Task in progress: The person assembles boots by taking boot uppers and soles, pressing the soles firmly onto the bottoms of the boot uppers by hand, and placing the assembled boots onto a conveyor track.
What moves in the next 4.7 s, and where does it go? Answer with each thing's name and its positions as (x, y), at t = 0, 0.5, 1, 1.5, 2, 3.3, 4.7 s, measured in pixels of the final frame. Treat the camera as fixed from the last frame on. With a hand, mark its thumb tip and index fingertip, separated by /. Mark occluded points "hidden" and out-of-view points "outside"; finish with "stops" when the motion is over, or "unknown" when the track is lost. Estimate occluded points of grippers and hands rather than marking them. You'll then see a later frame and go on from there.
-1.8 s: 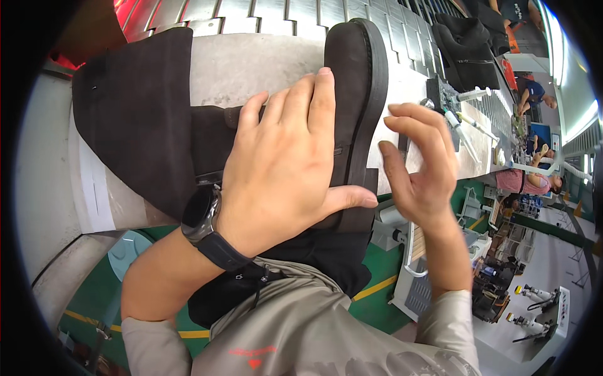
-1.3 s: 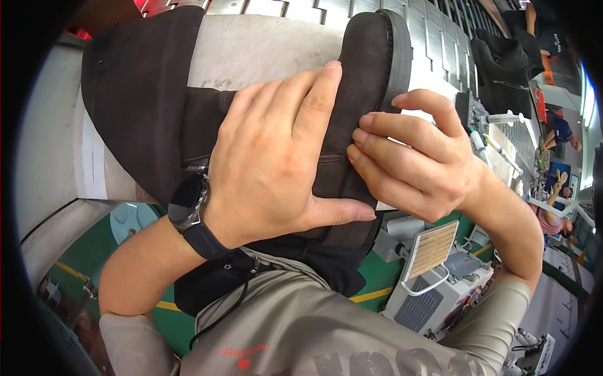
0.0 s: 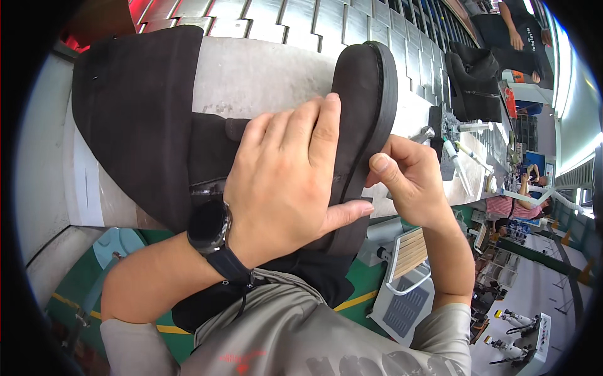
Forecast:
dark suede tall boot with sole: (226, 150) (231, 143) (240, 135) (230, 140) (208, 140) (292, 172) (303, 198)
left hand: (354, 203)/(337, 92) (376, 188)/(334, 76) (365, 164)/(332, 74) (370, 139)/(326, 72) (361, 110)/(328, 79) (438, 209)/(472, 70) (343, 239)/(363, 216)
right hand: (364, 155)/(372, 171) (433, 73)/(401, 63) (406, 14)/(347, 40) (390, 28)/(380, 39) (354, 124)/(379, 135) (567, 128)/(511, 177) (355, 294)/(356, 256)

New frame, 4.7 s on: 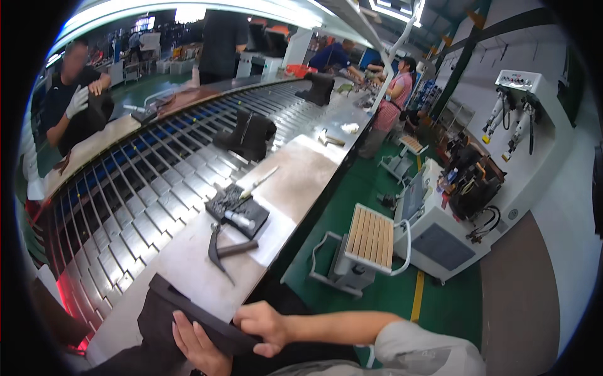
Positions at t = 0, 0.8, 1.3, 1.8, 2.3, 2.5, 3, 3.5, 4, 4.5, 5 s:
dark suede tall boot with sole: (168, 334) (169, 336) (173, 337) (168, 334) (168, 337) (164, 339) (146, 306) (171, 279) (153, 260) (141, 249) (208, 337)
left hand: (229, 329)/(193, 318) (215, 322)/(203, 308) (218, 320)/(204, 306) (220, 327)/(203, 315) (222, 337)/(211, 316) (223, 345)/(208, 321) (171, 321)/(123, 296) (196, 305)/(144, 280) (161, 277)/(122, 243) (157, 266)/(118, 227) (224, 356)/(225, 349)
right hand: (255, 347)/(249, 328) (230, 310)/(247, 325) (240, 275)/(217, 285) (209, 307)/(201, 291) (165, 250)/(173, 244) (157, 271)/(167, 267) (158, 262)/(143, 243) (194, 235)/(172, 217) (184, 229)/(157, 198) (161, 228)/(153, 187) (266, 333)/(221, 286)

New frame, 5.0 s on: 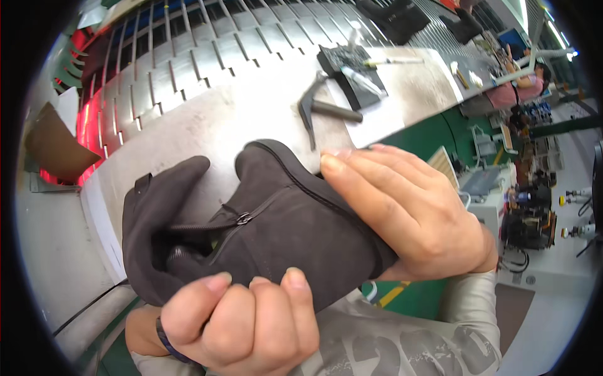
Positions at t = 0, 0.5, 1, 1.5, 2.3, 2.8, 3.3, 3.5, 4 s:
dark suede tall boot with sole: (264, 235) (278, 255) (280, 250) (235, 198) (292, 249) (283, 268) (279, 264) (278, 259) (265, 185)
left hand: (276, 277)/(288, 273) (302, 303)/(306, 300) (314, 290)/(323, 284) (345, 272)/(362, 272) (229, 198)/(175, 133) (221, 204)/(209, 160) (210, 177)/(172, 125) (214, 183)/(202, 138) (178, 135)/(186, 123)
right hand: (346, 256)/(337, 161) (353, 274)/(360, 203) (365, 267)/(364, 196) (358, 264)/(377, 187) (274, 261)/(270, 222) (268, 261)/(262, 226) (261, 264)/(253, 236) (261, 272)/(252, 241) (265, 258)/(251, 218)

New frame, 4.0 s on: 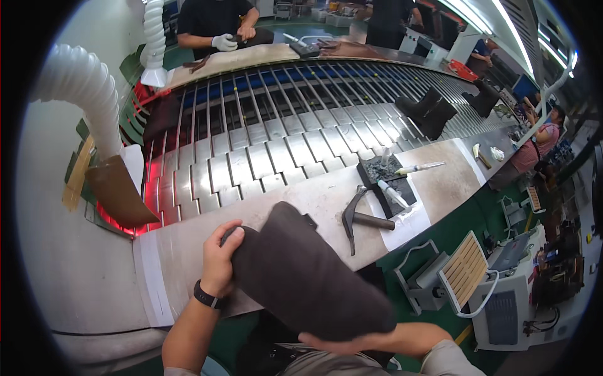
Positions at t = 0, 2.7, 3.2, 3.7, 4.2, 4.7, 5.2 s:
dark suede tall boot with sole: (306, 277) (308, 122) stops
right hand: (301, 333)/(294, 302) (261, 189)/(269, 175) (260, 189)/(269, 175) (262, 192)/(270, 183) (279, 251)/(296, 257) (276, 258)/(294, 264) (278, 262)/(296, 268)

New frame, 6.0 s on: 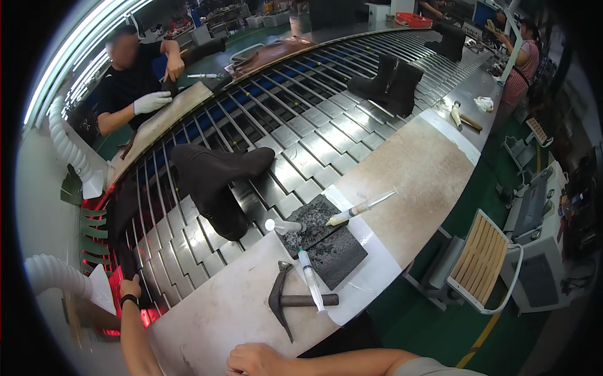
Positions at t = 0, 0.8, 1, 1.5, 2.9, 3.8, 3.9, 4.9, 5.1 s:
black rubber sole: (127, 261) outside outside outside (204, 329) stops
dark suede boot upper: (122, 209) (122, 209) (122, 209) (122, 209) (127, 207) (102, 268) (103, 292) outside outside
left hand: (136, 273)/(123, 278) outside/(148, 362) outside outside (112, 221)/(101, 225) (75, 310)/(72, 287) (81, 334)/(75, 305) outside outside/(239, 363)
right hand: (229, 374)/(245, 371) (194, 375)/(179, 359) outside outside (255, 368)/(251, 356) outside/(230, 371) outside/(220, 370) outside/(367, 363) (346, 369)/(343, 349)

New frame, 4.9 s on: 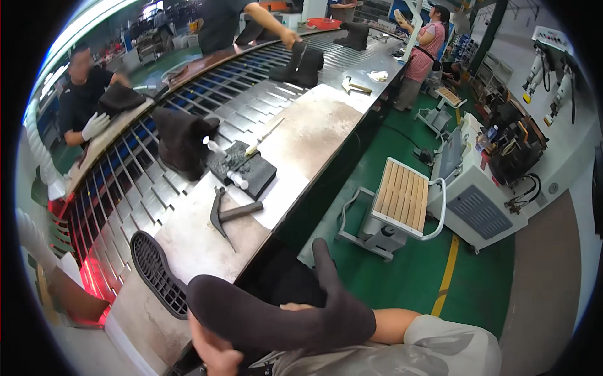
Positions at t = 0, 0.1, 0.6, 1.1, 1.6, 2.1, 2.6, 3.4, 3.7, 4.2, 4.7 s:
black rubber sole: (160, 274) (160, 274) (160, 274) (170, 271) (223, 327) (227, 327) (200, 308) (212, 305) (213, 304) (215, 303) (211, 294)
dark suede boot upper: (292, 320) (280, 320) (233, 313) (265, 299) (260, 304) (237, 315) (223, 333) (200, 337) (218, 336) (200, 333) (192, 336)
left hand: (239, 336)/(207, 294) (217, 310)/(194, 279) (273, 323)/(229, 278) (135, 228)/(133, 226) (176, 311)/(193, 298) (150, 326)/(195, 286) (165, 348)/(180, 271) (215, 363)/(195, 283) unknown
right hand: (293, 289)/(306, 257) (293, 277)/(287, 265) (278, 302)/(266, 278) (277, 288)/(268, 299) (272, 281)/(263, 297) (274, 261)/(250, 277) (268, 325)/(256, 306) (246, 342)/(227, 314) (250, 338)/(225, 310) (256, 341)/(235, 314) (240, 327)/(233, 303)

